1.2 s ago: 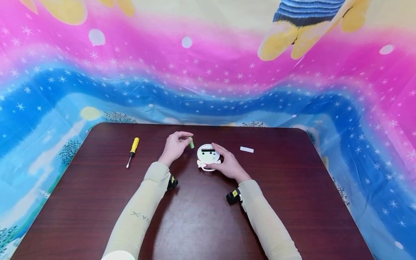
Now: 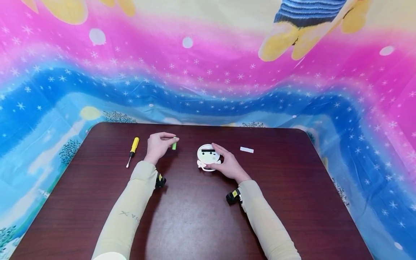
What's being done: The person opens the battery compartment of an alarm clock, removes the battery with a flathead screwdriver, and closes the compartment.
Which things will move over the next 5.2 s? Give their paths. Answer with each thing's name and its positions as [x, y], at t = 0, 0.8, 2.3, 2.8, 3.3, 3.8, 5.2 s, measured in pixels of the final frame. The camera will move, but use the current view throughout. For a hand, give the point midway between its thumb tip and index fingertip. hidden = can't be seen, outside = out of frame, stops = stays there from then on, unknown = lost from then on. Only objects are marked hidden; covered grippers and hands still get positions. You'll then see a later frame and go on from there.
green battery: [174, 145] [155, 146] hidden hidden hidden hidden [143, 150]
left hand: [178, 137] [159, 139] [147, 143] [148, 137] [155, 131] [171, 129] [201, 147]

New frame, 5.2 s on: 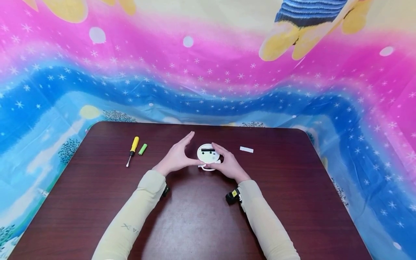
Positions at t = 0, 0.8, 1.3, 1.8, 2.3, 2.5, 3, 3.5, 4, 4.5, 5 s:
white battery cover: [246, 149] [246, 149] [246, 149] [246, 149] [246, 149] [246, 149] [246, 149] [247, 150] [246, 150] [246, 149] [239, 145]
left hand: [201, 147] [208, 157] unknown
right hand: [211, 154] [211, 154] [211, 154] [211, 154] [224, 146] [234, 142] [251, 142] [250, 145] [250, 149] [249, 148] [242, 144]

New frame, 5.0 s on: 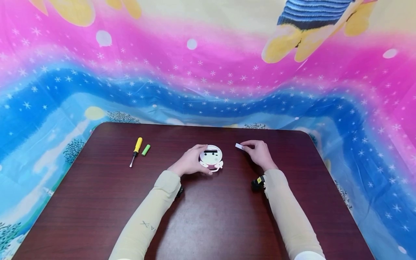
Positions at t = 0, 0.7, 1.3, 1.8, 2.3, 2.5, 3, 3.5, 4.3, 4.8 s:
white battery cover: [241, 147] [227, 146] [213, 148] [210, 150] stops
right hand: [245, 146] [230, 144] [218, 147] [213, 149] stops

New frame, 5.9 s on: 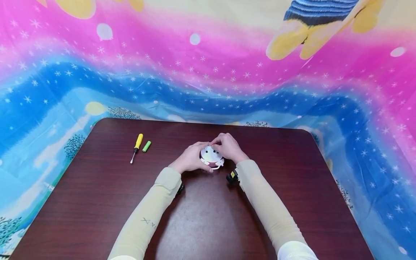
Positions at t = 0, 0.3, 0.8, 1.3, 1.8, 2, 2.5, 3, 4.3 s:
left hand: [213, 156] [214, 156] [214, 156] [213, 156] [213, 156] [213, 156] [213, 157] [213, 156] [211, 145]
right hand: [213, 146] [213, 146] [214, 146] [214, 145] [213, 146] [213, 146] [213, 145] [217, 144] [221, 139]

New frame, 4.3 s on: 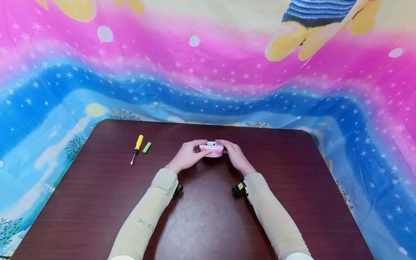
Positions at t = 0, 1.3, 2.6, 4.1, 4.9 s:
pink alarm clock: [212, 149] [210, 147] [208, 151] [207, 153] [207, 157]
left hand: [211, 146] [211, 146] [205, 149] stops
right hand: [221, 140] [216, 148] [215, 150] [215, 143] [213, 147]

